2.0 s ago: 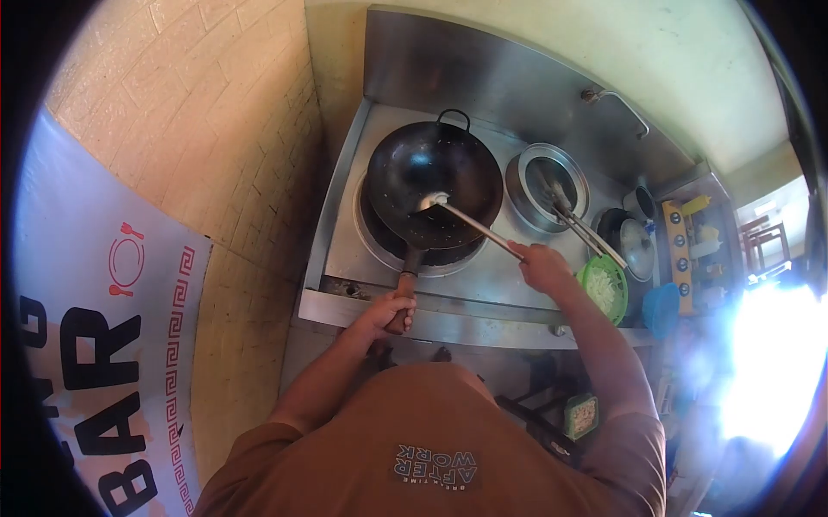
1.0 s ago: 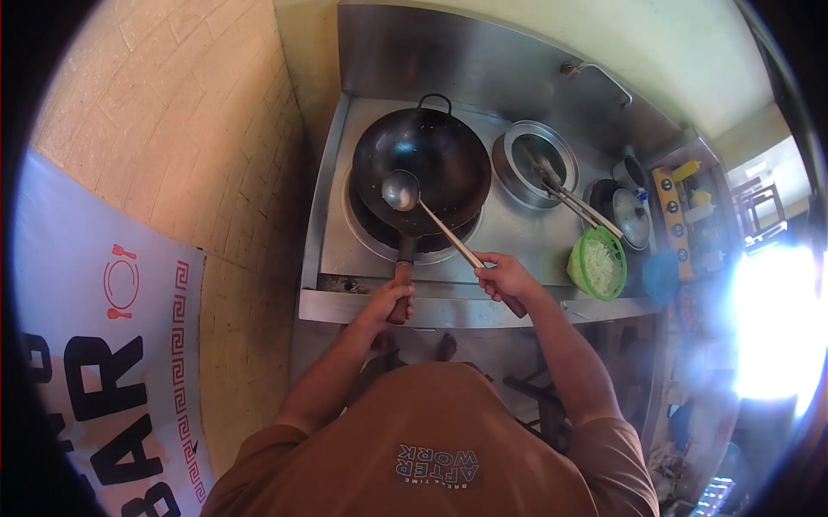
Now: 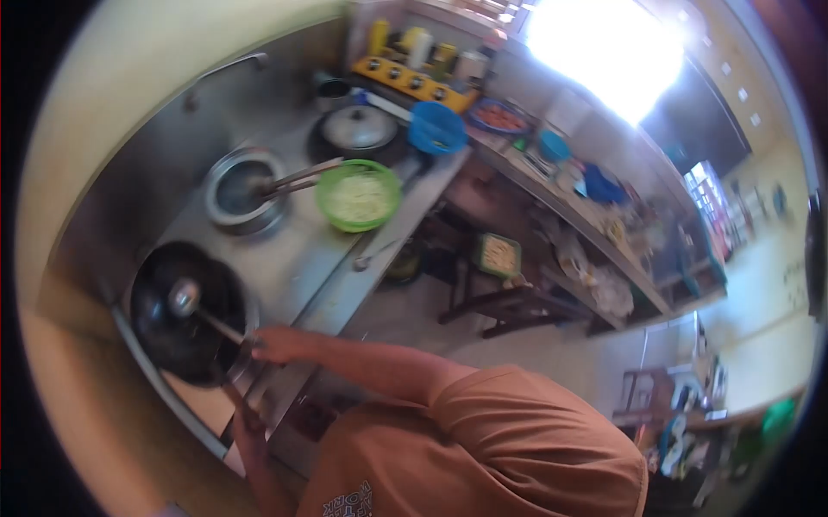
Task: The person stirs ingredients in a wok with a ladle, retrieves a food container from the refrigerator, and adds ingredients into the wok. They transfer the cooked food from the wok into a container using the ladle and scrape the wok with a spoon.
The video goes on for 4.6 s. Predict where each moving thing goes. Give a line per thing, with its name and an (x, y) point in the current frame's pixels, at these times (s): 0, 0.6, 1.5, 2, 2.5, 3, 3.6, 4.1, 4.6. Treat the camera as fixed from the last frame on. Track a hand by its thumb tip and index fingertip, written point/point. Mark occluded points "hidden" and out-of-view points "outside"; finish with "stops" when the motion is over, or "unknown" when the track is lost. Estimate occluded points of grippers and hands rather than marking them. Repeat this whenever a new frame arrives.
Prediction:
long metal ladle with wooden grip: (220, 324) (237, 346) stops
clear rectangular container of mixed vegetables and meat: (616, 234) (616, 234) (616, 234) (616, 234) (616, 232) (625, 231) (626, 223) (600, 234) (554, 286)
left hand: (238, 410)/(247, 406) (450, 372)/(430, 372) (554, 284)/(535, 269) (548, 272)/(532, 264) (605, 235)/(599, 229) (614, 240)/(611, 237) (622, 238)/(617, 229) (596, 260)/(586, 247) (561, 310)/(545, 308)
right hand: (256, 357)/(257, 335) (556, 355)/(557, 355) (573, 190)/(590, 186) (604, 229)/(613, 222) (617, 242)/(615, 244) (630, 235)/(628, 236) (631, 228)/(629, 227) (611, 227)/(595, 219) (556, 259)/(526, 252)

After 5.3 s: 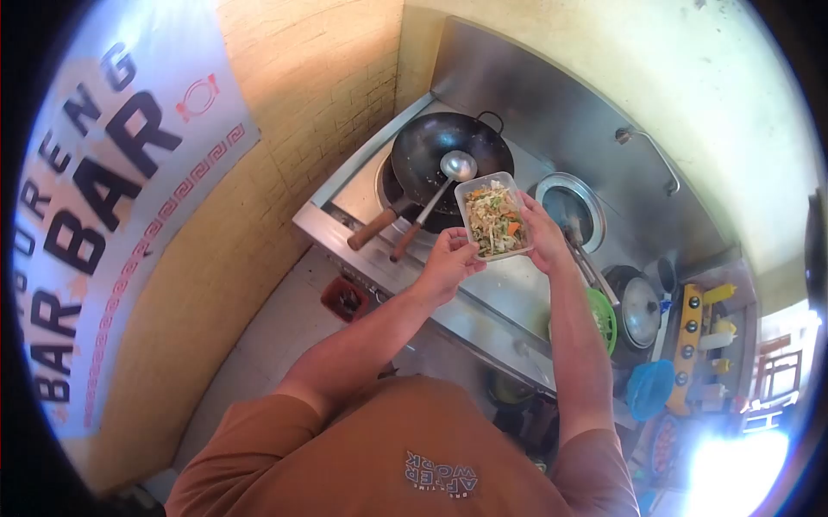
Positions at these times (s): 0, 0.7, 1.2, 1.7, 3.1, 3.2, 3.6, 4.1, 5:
clear rectangular container of mixed vegetables and meat: (494, 217) (460, 162) (458, 162) (460, 165) (456, 164) (454, 165) (451, 166) (464, 151) (568, 419)
left hand: (475, 246)/(469, 236) (454, 189)/(447, 188) (455, 189)/(449, 185) (456, 190)/(450, 188) (452, 190)/(448, 189) (451, 190)/(447, 188) (441, 194)/(437, 187) (441, 180)/(443, 163) (479, 389)/(500, 375)
right hand: (524, 209)/(514, 197) (478, 153)/(475, 154) (477, 154)/(475, 155) (479, 157)/(477, 158) (474, 156)/(474, 158) (474, 155)/(474, 158) (475, 168)/(475, 165) (488, 172)/(490, 168) (563, 444)/(569, 434)

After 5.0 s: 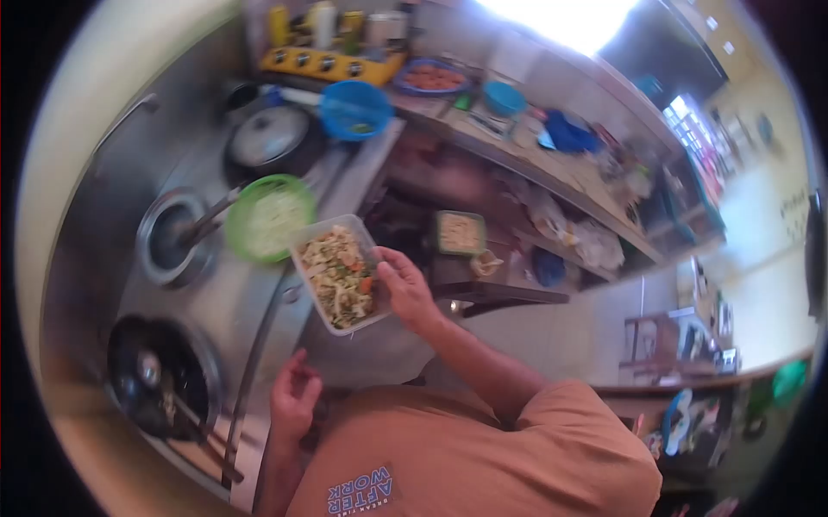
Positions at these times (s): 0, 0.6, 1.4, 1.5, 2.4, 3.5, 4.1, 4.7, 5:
black wok with wooden handle: (149, 375) (149, 375) (149, 375) (149, 375) (153, 376) (147, 395) stops
long metal ladle with wooden grip: (184, 410) (184, 410) (184, 410) (184, 410) (179, 404) (166, 367) (163, 375) (168, 377) (154, 369)
clear rectangular container of mixed vegetables and meat: (340, 274) (592, 211) hidden hidden hidden hidden hidden hidden hidden
left hand: (317, 381)/(304, 354) (534, 349)/(522, 331) (343, 441)/(329, 445) (289, 461)/(277, 466) (231, 449)/(234, 444) (300, 432)/(304, 425) (290, 429)/(291, 424) (289, 448)/(294, 438) (287, 440)/(292, 431)
right hand: (381, 262)/(373, 250) (607, 213)/(608, 213) (492, 197)/(487, 189) (404, 249)/(392, 247) (222, 377)/(205, 373) (214, 342)/(194, 344) (201, 351)/(185, 345) (206, 347)/(191, 348) (192, 346)/(176, 344)

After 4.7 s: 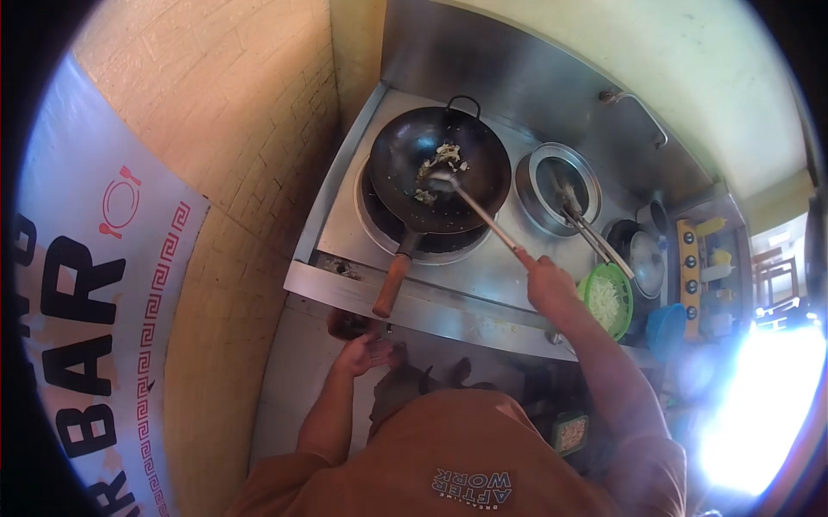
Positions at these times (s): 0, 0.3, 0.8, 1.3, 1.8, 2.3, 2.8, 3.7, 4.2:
black wok with wooden handle: (440, 171) (440, 171) (440, 171) (440, 171) (456, 179) (617, 276) (680, 423) (689, 466) (685, 479)
long metal ladle with wooden grip: (485, 217) (480, 189) (479, 221) (491, 194) (510, 198) (649, 346) (671, 458) (661, 491) (657, 503)
left hand: (373, 332)/(383, 335) (378, 326)/(387, 329) (391, 329)/(395, 334) (414, 339)/(413, 344) (422, 289)/(420, 292) (499, 407)/(497, 394) (607, 473)/(608, 465) (645, 500)/(645, 493) (642, 514)/(644, 507)
right hand: (533, 275)/(520, 249) (520, 249)/(511, 222) (532, 280)/(517, 253) (529, 262)/(520, 233) (536, 265)/(528, 238) (619, 408)/(636, 386) (634, 487)/(639, 473) (627, 511)/(627, 508) (629, 511)/(629, 508)

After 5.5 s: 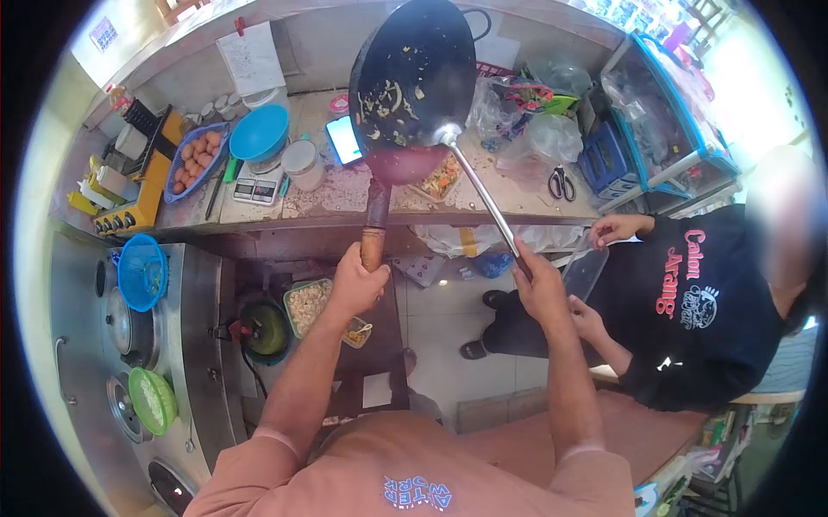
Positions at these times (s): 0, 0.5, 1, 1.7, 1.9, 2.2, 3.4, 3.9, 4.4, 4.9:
black wok with wooden handle: (413, 88) (435, 87) (427, 92) (413, 98) (420, 97) (426, 92) (429, 95) (426, 90) (421, 94) (430, 94)
long metal ladle with wooden grip: (485, 196) (485, 206) (493, 213) (468, 201) (447, 185) (456, 174) (484, 210) (487, 207) (488, 212) (456, 198)
left hand: (387, 267)/(375, 259) (389, 268)/(375, 255) (383, 271)/(370, 259) (381, 277)/(370, 264) (383, 275)/(372, 261) (388, 268)/(378, 255) (382, 274)/(372, 262) (376, 274)/(366, 258) stops
right hand: (517, 270)/(519, 238) (519, 285)/(518, 252) (518, 287)/(520, 256) (494, 276)/(496, 245) (482, 286)/(487, 249) (494, 273)/(498, 239) (504, 283)/(508, 253) (501, 272)/(508, 245) (505, 288)/(509, 258) (498, 289)/(499, 258)

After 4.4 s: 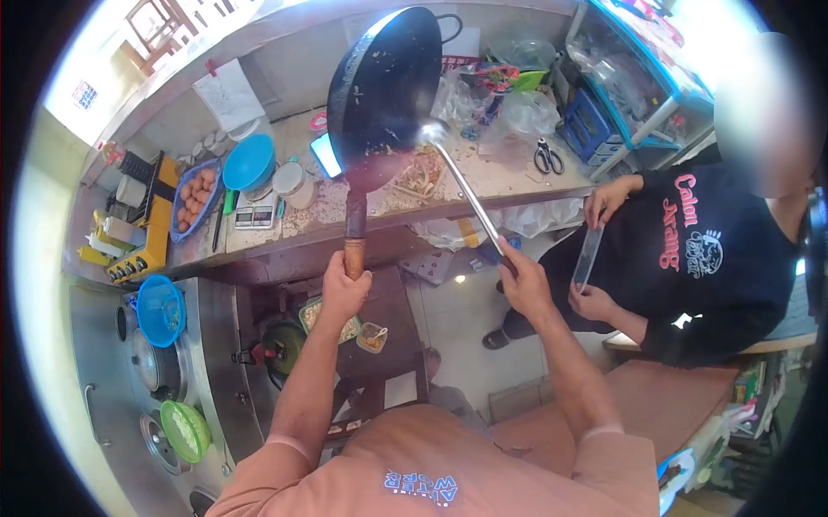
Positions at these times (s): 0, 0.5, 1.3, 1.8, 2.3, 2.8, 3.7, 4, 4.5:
black wok with wooden handle: (386, 97) (394, 96) (386, 96) (392, 97) (393, 100) (398, 99) (398, 97) (241, 192) (172, 505)
long metal ladle with wooden grip: (470, 195) (435, 187) (449, 181) (454, 147) (450, 153) (468, 207) (484, 213) (481, 242) (178, 486)
left hand: (367, 273)/(355, 262) (369, 270)/(358, 258) (371, 272)/(360, 260) (369, 275)/(360, 261) (369, 280)/(359, 269) (363, 277)/(351, 264) (363, 283)/(351, 266) (302, 380)/(295, 362) outside
right hand: (501, 267)/(499, 236) (493, 268)/(487, 237) (481, 247)/(478, 215) (479, 232)/(483, 197) (484, 235)/(486, 202) (502, 269)/(497, 239) (511, 282)/(510, 250) (486, 375)/(498, 324) outside/(236, 504)

